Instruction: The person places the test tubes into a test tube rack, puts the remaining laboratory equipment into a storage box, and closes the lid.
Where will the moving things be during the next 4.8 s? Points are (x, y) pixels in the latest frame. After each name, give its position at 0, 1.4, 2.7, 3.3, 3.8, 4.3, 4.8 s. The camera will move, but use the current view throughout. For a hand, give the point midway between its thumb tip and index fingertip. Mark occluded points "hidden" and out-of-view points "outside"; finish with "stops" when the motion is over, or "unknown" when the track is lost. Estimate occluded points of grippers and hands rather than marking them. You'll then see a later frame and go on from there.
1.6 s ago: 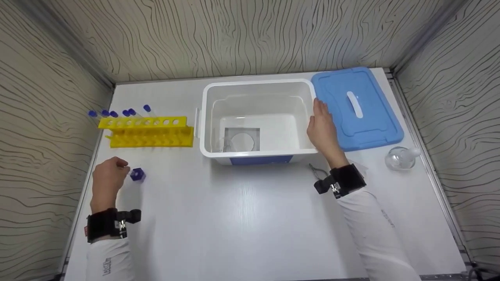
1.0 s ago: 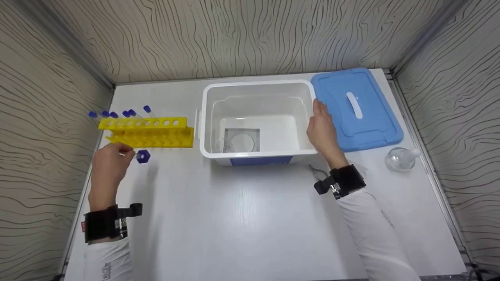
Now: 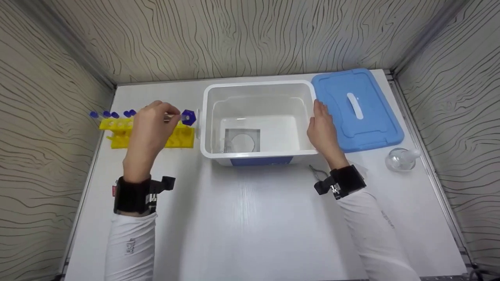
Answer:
graduated cylinder with blue base: (178, 118) (238, 136) (244, 141) stops
left hand: (185, 123) (246, 139) (250, 141) (249, 130) (221, 122) (215, 122) (214, 123)

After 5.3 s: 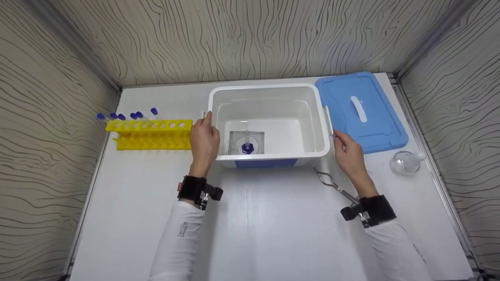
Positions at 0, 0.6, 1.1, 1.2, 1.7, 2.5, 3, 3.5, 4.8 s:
metal crucible tongs: (339, 189) (339, 189) (336, 189) (336, 189) (335, 188) (335, 182) (342, 164) (350, 135) (293, 119)
right hand: (340, 141) (335, 175) (342, 190) (342, 191) (343, 192) (342, 186) (348, 168) (354, 142) (301, 125)

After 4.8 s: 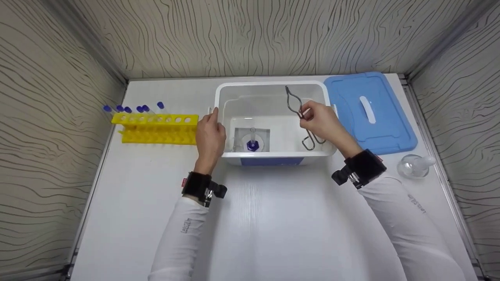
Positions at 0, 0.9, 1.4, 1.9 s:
metal crucible tongs: (302, 118) (296, 132) (294, 139) (286, 144)
right hand: (309, 124) (306, 145) (312, 149) (309, 147)

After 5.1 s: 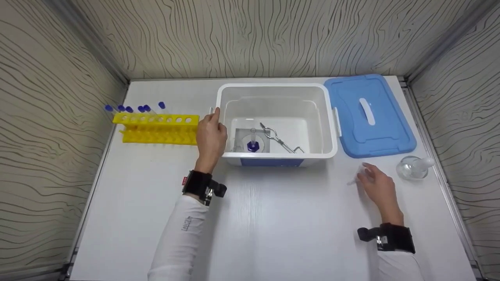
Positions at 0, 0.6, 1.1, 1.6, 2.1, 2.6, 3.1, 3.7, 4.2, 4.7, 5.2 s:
translucent plastic funnel: (362, 175) (368, 150) (360, 131) (337, 120) (318, 122) (307, 129) (305, 133) (301, 140) (298, 146) stops
right hand: (367, 174) (374, 151) (368, 133) (345, 123) (322, 126) (311, 135) (311, 140) (309, 147) (309, 151) (302, 144) (317, 128)

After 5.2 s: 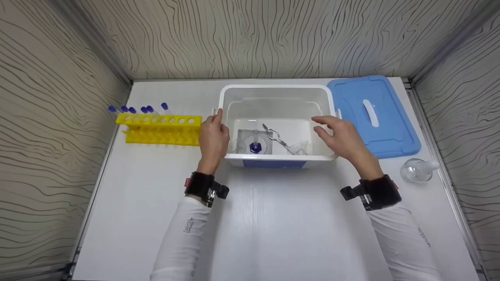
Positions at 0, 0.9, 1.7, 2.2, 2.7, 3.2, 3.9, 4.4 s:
glass alcohol lamp with white cap: (419, 169) (419, 169) (419, 169) (419, 169) (418, 169) (415, 169) (421, 162) (416, 140)
right hand: (320, 130) (397, 132) (450, 156) (442, 167) (426, 170) (420, 173) (426, 162) (420, 142)

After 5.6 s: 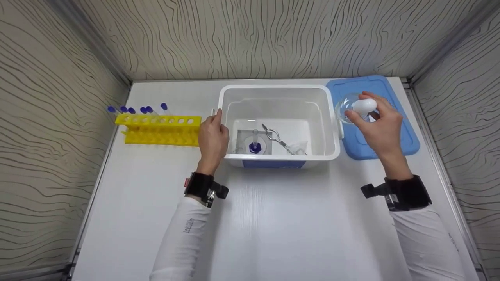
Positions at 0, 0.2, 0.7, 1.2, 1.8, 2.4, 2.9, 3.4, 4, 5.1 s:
glass alcohol lamp with white cap: (355, 108) (342, 109) (318, 116) (309, 121) (307, 125) (302, 128) stops
right hand: (358, 112) (345, 114) (320, 124) (311, 129) (311, 135) (313, 137) (312, 134) (310, 123) (352, 106) (358, 147)

